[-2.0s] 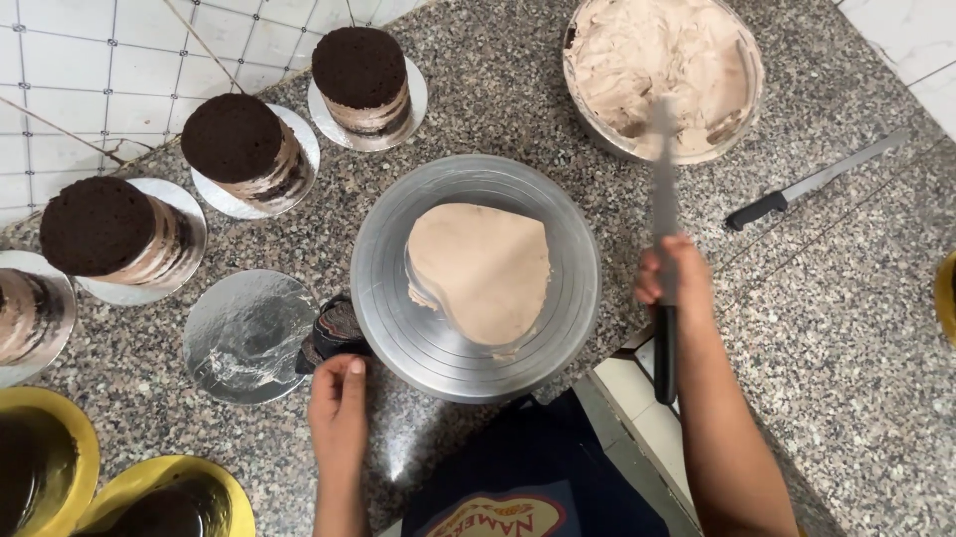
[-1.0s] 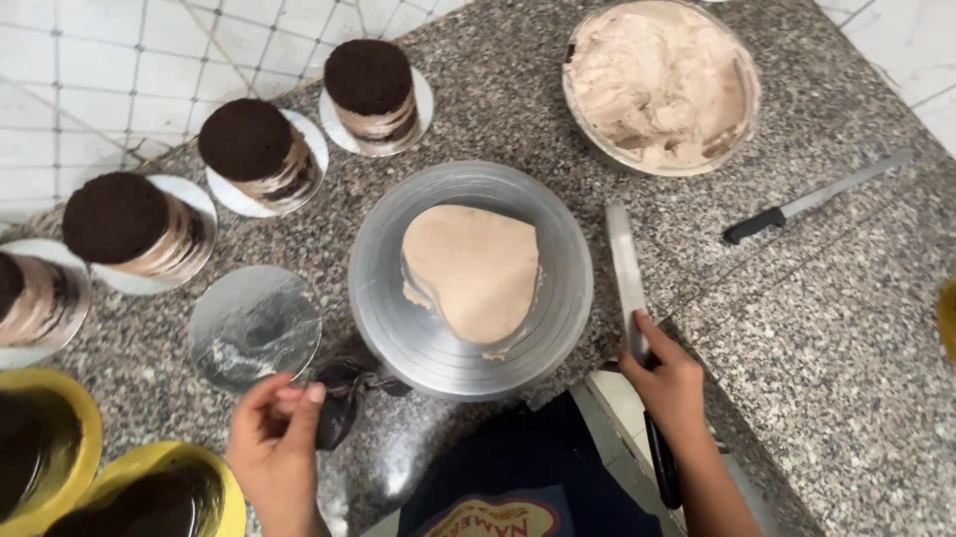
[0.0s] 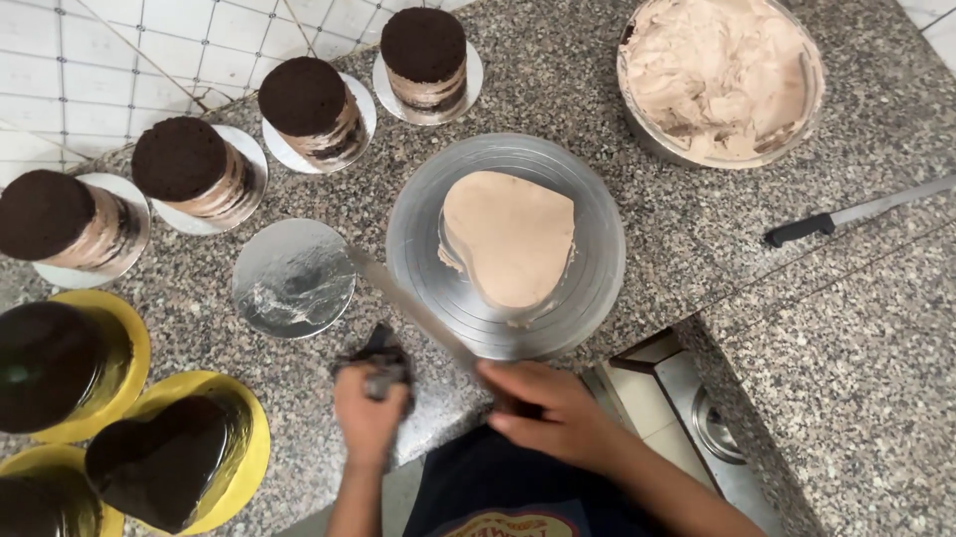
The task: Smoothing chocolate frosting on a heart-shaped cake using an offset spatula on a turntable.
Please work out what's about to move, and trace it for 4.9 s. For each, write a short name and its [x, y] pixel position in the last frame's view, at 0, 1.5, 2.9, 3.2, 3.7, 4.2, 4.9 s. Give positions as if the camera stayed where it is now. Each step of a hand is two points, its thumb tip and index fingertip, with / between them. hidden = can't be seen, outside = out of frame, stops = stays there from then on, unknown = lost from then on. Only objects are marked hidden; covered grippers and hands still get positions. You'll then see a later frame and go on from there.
long metal spatula with black handle: [466, 358] [658, 244] [597, 264] [597, 268] [623, 257] [608, 258] [621, 242]
dark striped cloth: [376, 362] [408, 318] stops
round metal turntable: [505, 246] [527, 214] [516, 205] [513, 209] stops
heart-shaped cake with pale frosting: [508, 239] [528, 212] [516, 204] [514, 204] [519, 200] [521, 202] [523, 207]
left hand: [392, 386]/[376, 374] [435, 327]/[439, 320] [438, 324]/[436, 310] [451, 334]/[451, 322] [428, 326]/[427, 316] [439, 331]/[437, 322] [433, 338]/[432, 328]
right hand: [496, 426]/[480, 365] [680, 289]/[670, 239] [621, 316]/[601, 258] [633, 334]/[610, 274] [644, 311]/[634, 261] [632, 313]/[620, 257] [639, 304]/[629, 251]

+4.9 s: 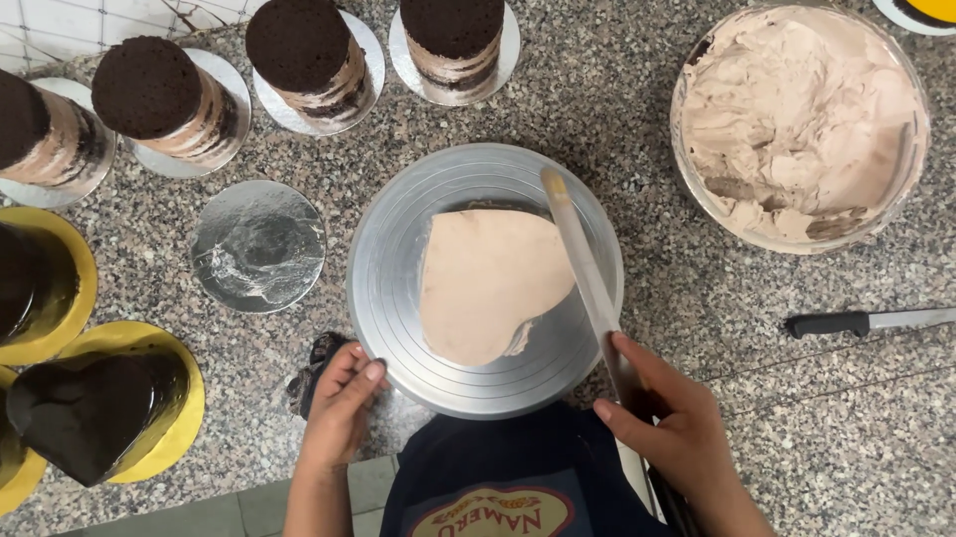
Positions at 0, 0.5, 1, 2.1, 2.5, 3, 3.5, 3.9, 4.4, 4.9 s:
long metal spatula with black handle: [608, 331] [589, 340] [513, 379] [541, 367] [568, 337] [564, 337] [546, 347] [504, 396] [684, 339] [706, 282]
dark striped cloth: [315, 373] [315, 373] [315, 373] [315, 373] [315, 373] [315, 373] [315, 373] [315, 373] [315, 373] [355, 376]
left hand: [376, 368]/[380, 354] [383, 371]/[386, 356] [411, 394]/[422, 375] [416, 401]/[430, 387] [400, 387]/[413, 379] [401, 386]/[417, 366] [397, 382]/[412, 370] [436, 408]/[451, 400] [377, 382]/[375, 369] [337, 374]/[318, 355]
right hand: [601, 415]/[615, 344] [590, 415]/[600, 343] [547, 459]/[527, 379] [556, 446]/[542, 369] [578, 417]/[578, 345] [575, 432]/[567, 356] [568, 429]/[560, 353] [540, 466]/[514, 393] [712, 391]/[660, 364] [714, 290]/[706, 260]

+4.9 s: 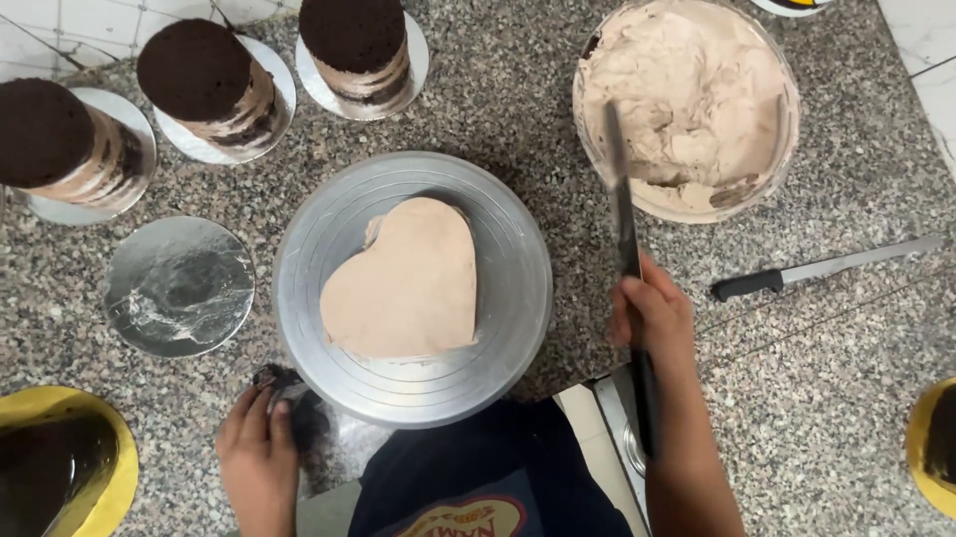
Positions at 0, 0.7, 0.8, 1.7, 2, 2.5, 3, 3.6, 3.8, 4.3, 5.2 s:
long metal spatula with black handle: [630, 272] [602, 353] [615, 352] [160, 514] [319, 509] [565, 301] [623, 242] [434, 179] [378, 193] [341, 91] [346, 126]
dark striped cloth: [296, 406] [267, 415] [293, 398] [254, 495] [184, 523] [292, 377] stops
round metal turntable: [412, 288] [412, 288] [412, 288] [412, 288] [412, 288] [416, 285] [418, 304] [420, 262] [417, 264] [424, 253] [427, 251]
heart-shaped cake with pale frosting: [405, 285] [405, 285] [405, 285] [405, 285] [405, 285] [412, 283] [415, 310] [420, 249] [420, 257] [427, 247] [426, 244]
left hand: [282, 407]/[260, 390] [192, 435]/[173, 413] [242, 426]/[197, 396] [242, 528]/[176, 452] [166, 531]/[95, 482] [306, 353]/[294, 331] [363, 412]/[375, 385] [412, 386]/[429, 366] [386, 379]/[402, 355] [406, 382]/[420, 358] [408, 377]/[420, 354]
right hand: [636, 278]/[629, 250] [594, 367]/[609, 324] [600, 373]/[619, 327] [311, 535]/[257, 508] [401, 521]/[343, 508] [565, 387]/[539, 373] [699, 278]/[651, 238] [567, 206]/[457, 171] [476, 199]/[392, 187] [353, 205]/[327, 182] [388, 233]/[345, 201]

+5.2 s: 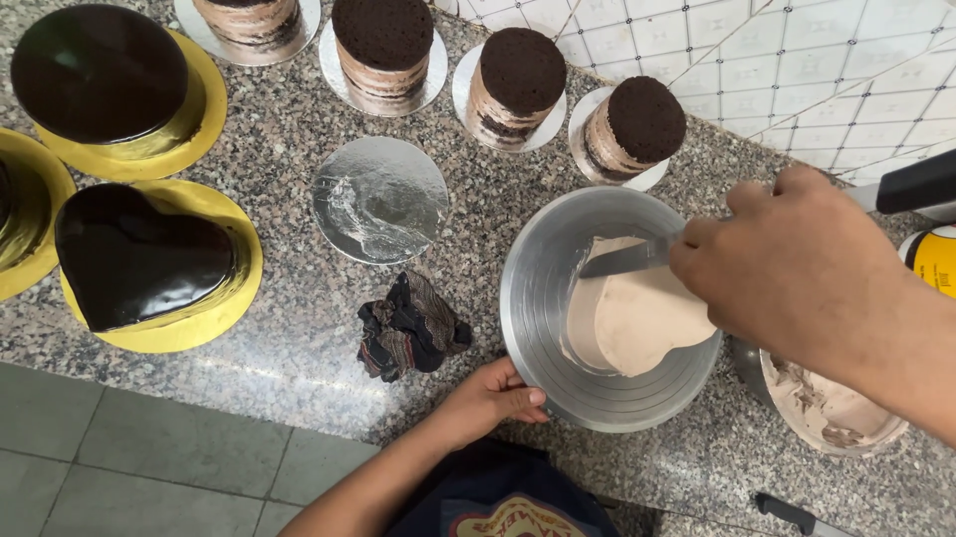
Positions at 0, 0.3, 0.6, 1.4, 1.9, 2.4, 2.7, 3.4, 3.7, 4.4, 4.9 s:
long metal spatula with black handle: [777, 221] [777, 238] [782, 259] [790, 269] [794, 269] [797, 270] [804, 270] [814, 285] [786, 286] [763, 305] [772, 342]
left hand: [537, 393]/[547, 381] [538, 393]/[547, 382] [536, 392]/[544, 381] [521, 359]/[526, 341] [523, 365]/[525, 340] [518, 358]/[522, 338] [515, 360]/[519, 339] [529, 380]/[531, 354] [521, 372]/[521, 350] [521, 364]/[519, 338] [523, 366]/[523, 339]
right hand: [732, 293]/[707, 253] [722, 307]/[716, 285] [724, 338]/[723, 312] [742, 345]/[732, 326] [752, 339]/[730, 320] [739, 333]/[730, 323] [739, 338]/[734, 331] [722, 356]/[725, 354] [715, 368]/[713, 355] [710, 385]/[712, 356] [744, 414]/[744, 380]

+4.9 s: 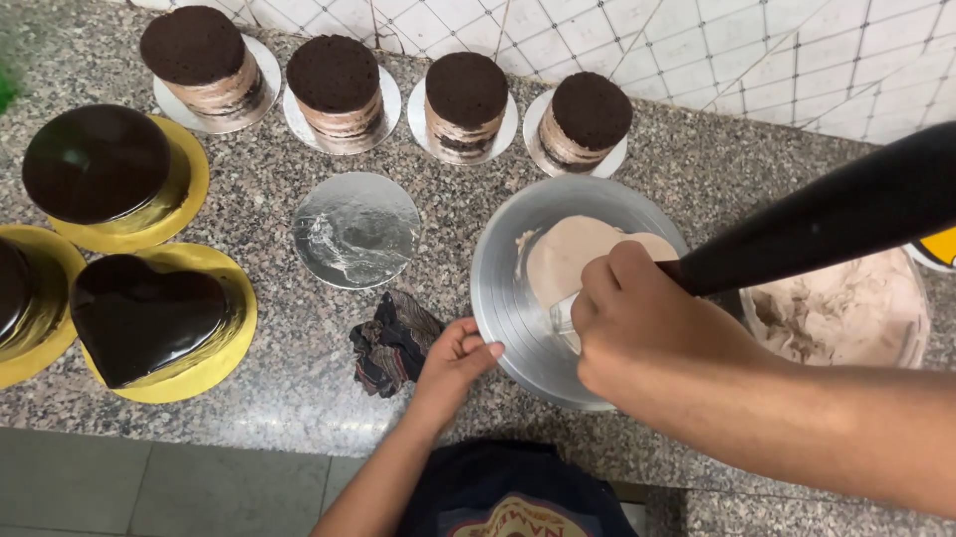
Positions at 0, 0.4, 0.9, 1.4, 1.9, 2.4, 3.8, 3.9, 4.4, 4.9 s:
long metal spatula with black handle: [690, 273] [715, 303] [815, 373] [899, 393] [809, 397] [717, 483] [698, 265] [697, 262] [681, 238] [704, 269]
round metal turntable: [583, 294] [588, 290] [590, 291] [583, 270] [589, 273] [575, 270] [557, 278] stops
heart-shaped cake with pale frosting: [587, 272] [597, 270] [607, 278] [600, 260] [604, 263] [589, 260] [567, 256] stops
left hand: [502, 351]/[501, 327] [501, 349]/[499, 326] [498, 350]/[498, 337] [503, 356]/[507, 344] [498, 358]/[503, 346] [505, 368]/[509, 359] [482, 350]/[488, 344] stops
right hand: [680, 347]/[671, 313] [705, 377]/[698, 340] [746, 439]/[722, 420] [880, 443]/[893, 432] [785, 432]/[802, 406] [698, 520]/[728, 484] [671, 317]/[648, 308] [669, 317]/[646, 306] [635, 300]/[624, 288] [662, 315]/[635, 295]

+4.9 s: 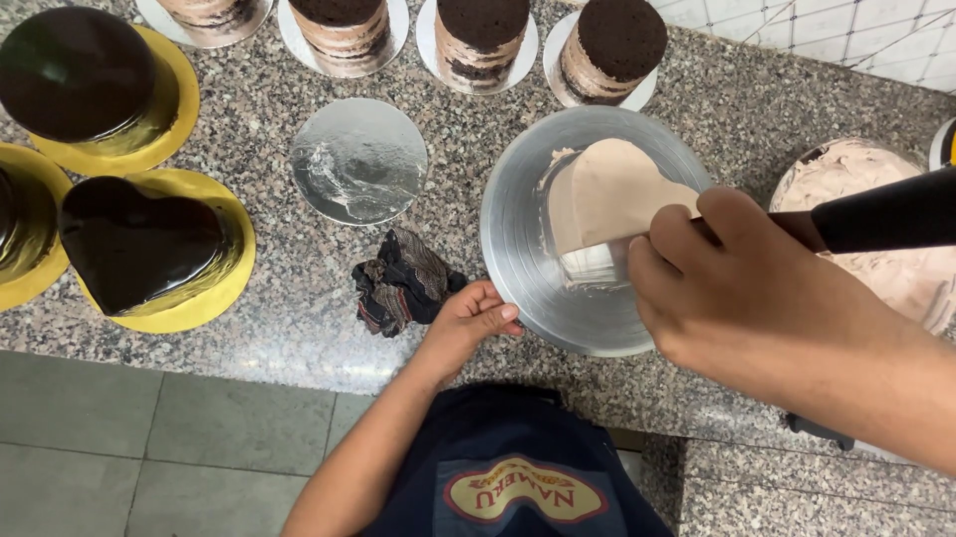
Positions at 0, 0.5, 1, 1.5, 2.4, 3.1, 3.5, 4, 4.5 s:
long metal spatula with black handle: [792, 231] [785, 216] [770, 147] [886, 207] [693, 404] [470, 396] [666, 390] [740, 147] [703, 98]
dark striped cloth: [403, 283] [403, 283] [403, 283] [403, 283] [453, 284] [348, 242] [403, 253] stops
round metal turntable: [599, 231] [600, 231] [596, 232] [603, 232] [607, 246] [607, 246] [579, 246] stops
heart-shaped cake with pale frosting: [615, 206] [614, 206] [604, 215] [626, 217] [630, 233] [630, 233] [600, 235] [577, 250] [579, 257]
left hand: [510, 306]/[518, 297] [510, 305]/[518, 297] [509, 310]/[518, 298] [505, 307]/[512, 301] [455, 314]/[455, 277] [397, 263]/[374, 229] [482, 296]/[490, 286] stops
right hand: [730, 282]/[700, 258] [726, 269]/[723, 265] [682, 201]/[702, 202] [849, 264]/[884, 208] [652, 433]/[684, 395] [495, 448]/[482, 397] [696, 426]/[650, 381] [628, 223]/[626, 215] [632, 176]/[616, 170]

